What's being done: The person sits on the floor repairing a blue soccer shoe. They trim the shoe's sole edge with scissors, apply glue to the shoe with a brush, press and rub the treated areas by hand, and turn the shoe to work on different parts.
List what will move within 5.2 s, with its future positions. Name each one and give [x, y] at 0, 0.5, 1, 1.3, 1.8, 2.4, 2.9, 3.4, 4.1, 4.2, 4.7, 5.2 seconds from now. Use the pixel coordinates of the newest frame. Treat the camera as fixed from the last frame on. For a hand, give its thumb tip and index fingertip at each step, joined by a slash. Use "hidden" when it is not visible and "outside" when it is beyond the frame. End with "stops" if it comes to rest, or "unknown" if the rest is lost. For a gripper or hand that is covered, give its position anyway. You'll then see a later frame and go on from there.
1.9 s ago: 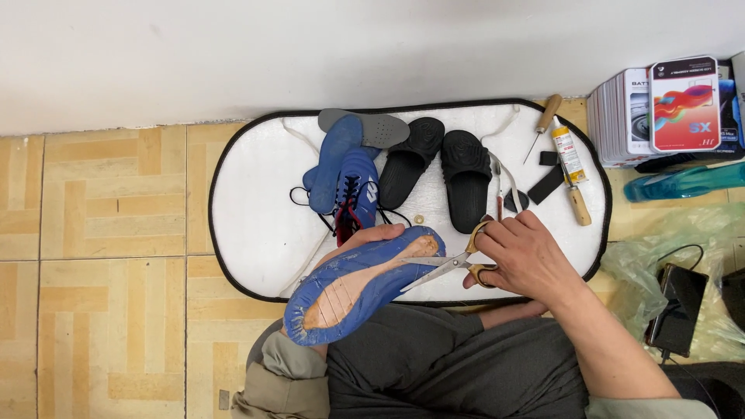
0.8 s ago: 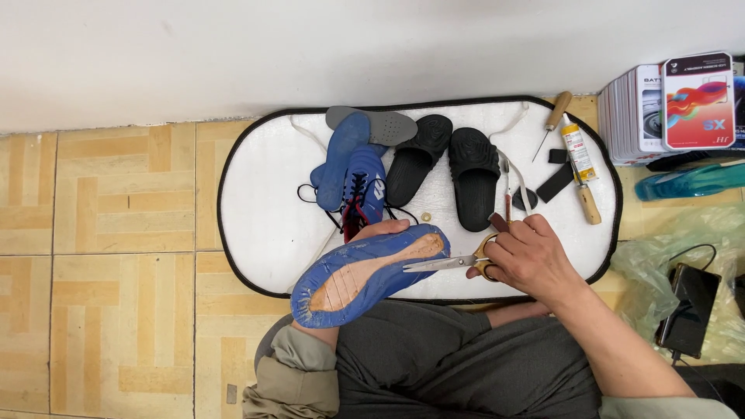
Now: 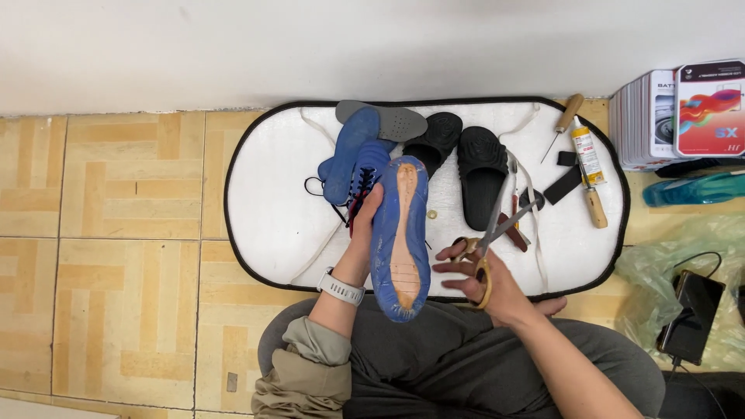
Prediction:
blue soccer shoe without laces: [400, 239] [408, 213] [407, 226] [449, 246] [445, 270] [433, 257] [419, 245] [421, 247] [410, 258] [410, 259] [407, 255] [414, 255]
gold-handled scissors: [483, 243] [509, 246] [525, 235] [550, 247] [547, 250] [602, 207] [568, 214] stops
toothbrush: [514, 190] [514, 190] [514, 190] [514, 190] [514, 190] [514, 190] [514, 190] [536, 188] [462, 278] [474, 271] [496, 239] [474, 252]
left hand: [378, 181]/[398, 181] [405, 223]/[404, 184] [392, 230]/[418, 203] [422, 249]/[437, 225] [446, 262]/[464, 262] [430, 268]/[442, 239] [402, 231]/[430, 216] [388, 222]/[437, 215] [374, 228]/[398, 231] [378, 227]/[400, 232] [369, 224]/[395, 226] [383, 230]/[400, 236]
right hand: [456, 278]/[457, 258] [454, 268]/[472, 242] [467, 271]/[472, 244] [464, 271]/[483, 234] [477, 269]/[487, 247] [562, 219]/[584, 232] [569, 222]/[577, 222] [521, 209]/[533, 208] [474, 266]/[469, 259] [484, 256]/[476, 249] [497, 237]/[488, 225] [485, 235]/[480, 225]

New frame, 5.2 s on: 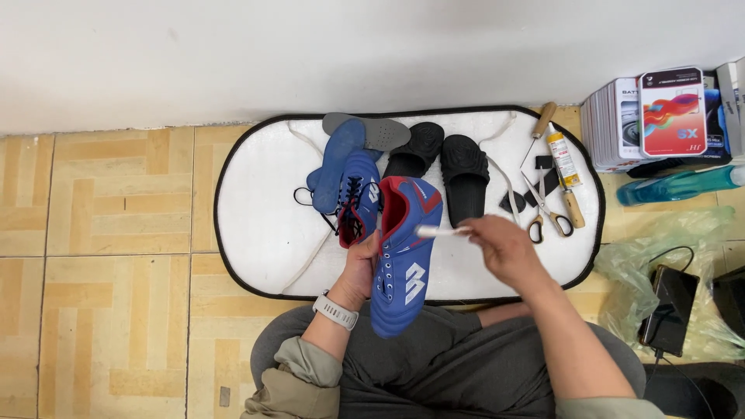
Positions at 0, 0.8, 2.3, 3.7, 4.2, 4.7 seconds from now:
toothbrush: [455, 232] [509, 187] [430, 251] [444, 292] [451, 264] [454, 245]
left hand: [373, 232]/[390, 236] [372, 238]/[388, 239] [375, 232]/[392, 223] [365, 226]/[384, 218] [365, 229]/[378, 212] [373, 229]/[382, 204]
right hand: [472, 230]/[466, 221] [508, 219]/[506, 207] [464, 251]/[457, 252] [469, 277]/[465, 285] [473, 262]/[467, 265] [473, 263]/[465, 263]

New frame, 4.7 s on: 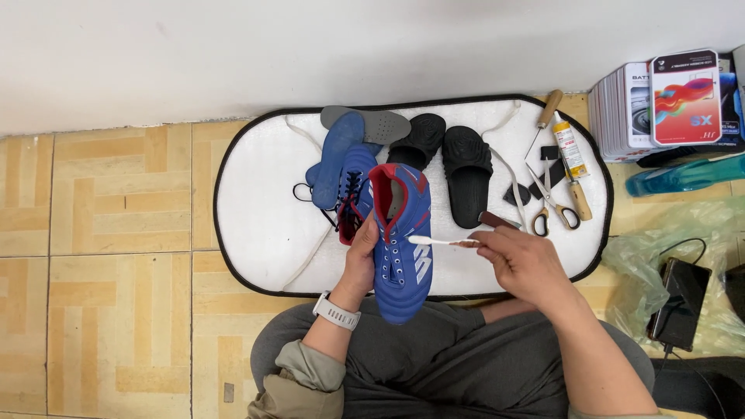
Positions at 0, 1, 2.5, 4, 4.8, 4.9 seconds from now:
blue soccer shoe without laces: [402, 242] [397, 246] [408, 254] [404, 254] [413, 259] [414, 259]
toothbrush: [452, 243] [465, 202] [441, 237] [471, 231] [485, 212] [487, 219]
left hand: [373, 224]/[382, 198] [360, 227]/[381, 217] [424, 254]/[403, 222] [412, 235]/[395, 220] [417, 236]/[411, 228] [415, 232]/[409, 225]
right hand: [475, 257]/[467, 257] [480, 227]/[474, 218] [461, 240]/[459, 239] [451, 250]/[450, 231] [471, 224]/[464, 233] [465, 234]/[458, 228]

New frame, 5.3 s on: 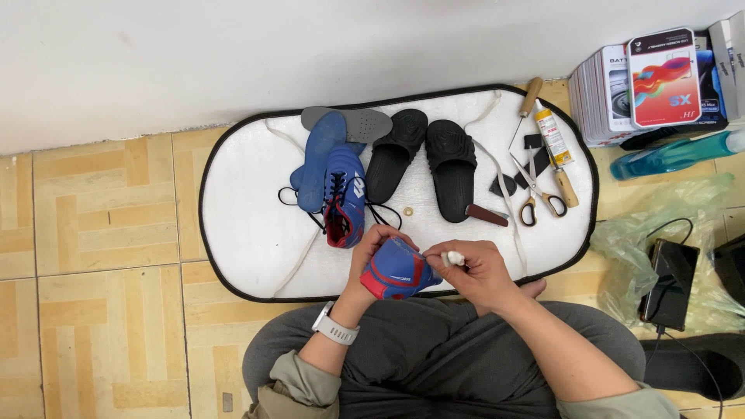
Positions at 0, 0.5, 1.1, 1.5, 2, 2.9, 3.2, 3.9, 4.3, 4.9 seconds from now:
blue soccer shoe without laces: [397, 270] [397, 273] [400, 272] [399, 270] [396, 275] [396, 271] [399, 272] [383, 278] [382, 283] [383, 300]
toothbrush: [455, 258] [440, 273] [439, 276] [421, 270] [453, 261] [423, 284] [431, 280] [517, 169] [515, 182] [515, 182]
folded brown sandpaper: [488, 215] [488, 215] [488, 215] [488, 215] [488, 215] [488, 215] [488, 215] [488, 215] [464, 195] [414, 253]
left hand: [407, 252]/[401, 237] [412, 270]/[405, 243] [415, 265]/[405, 242] [417, 269]/[407, 242] [410, 258]/[407, 244] [409, 263]/[404, 242] [414, 267]/[409, 245] [391, 252]/[397, 246] [392, 257]/[401, 250] [387, 275]/[407, 264]
right hand: [431, 257]/[426, 251] [431, 265]/[436, 265] [442, 267]/[438, 264] [429, 267]/[436, 264] [446, 256]/[435, 253] [422, 275]/[428, 270] [437, 259]/[441, 266] [501, 202]/[506, 183] [464, 210]/[469, 200] [418, 285]/[411, 287]

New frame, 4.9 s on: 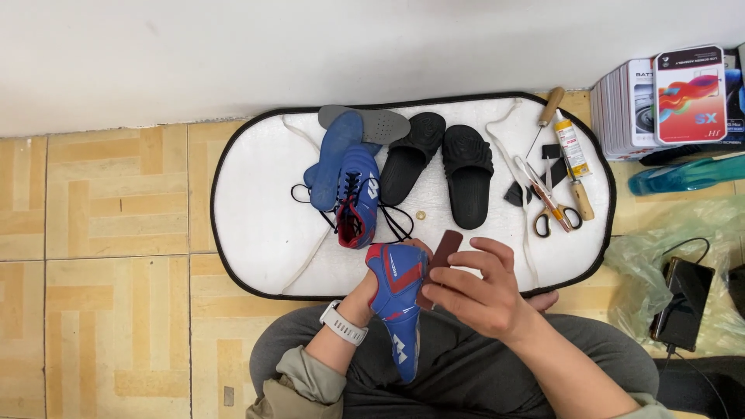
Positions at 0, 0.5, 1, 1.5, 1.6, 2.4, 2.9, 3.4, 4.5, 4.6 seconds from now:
folded brown sandpaper: [442, 256] [459, 237] [455, 242] [448, 263] [447, 254] [453, 263] [444, 268] [449, 264] [445, 273] [449, 261]
left hand: [403, 276]/[424, 266] [425, 273]/[431, 268] [425, 279]/[434, 266] [434, 282]/[436, 267] [434, 280]/[435, 267] [435, 282]/[436, 273] [433, 269]/[434, 265] stops
right hand: [437, 288]/[428, 289] [455, 259]/[439, 261] [447, 256]/[435, 265] [443, 271]/[431, 283] [441, 264]/[432, 274] [452, 261]/[442, 271] [443, 269]/[434, 281] [453, 253]/[442, 265] [445, 263]/[434, 279] [450, 250]/[438, 266]

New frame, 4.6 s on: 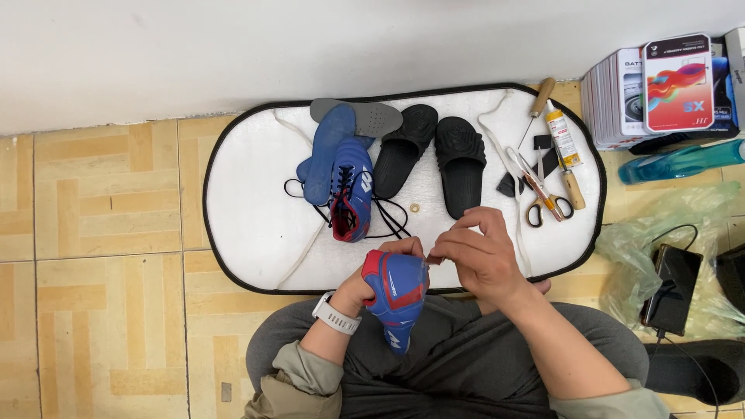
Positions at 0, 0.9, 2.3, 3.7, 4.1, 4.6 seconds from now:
blue soccer shoe without laces: [397, 294] [397, 297] [383, 264] [399, 281] [401, 284] [404, 294]
folded brown sandpaper: [440, 253] [429, 275] [423, 245] [442, 239] [446, 232] [444, 240]
left hand: [429, 266]/[423, 270] [429, 277]/[420, 274] [367, 244]/[375, 235] [407, 237]/[400, 238] [412, 241]/[403, 249] [412, 244]/[408, 258]
right hand: [442, 243]/[431, 259] [434, 251]/[422, 268] [429, 239]/[420, 242] [430, 249]/[420, 257] [431, 246]/[421, 253] [438, 242]/[433, 249]

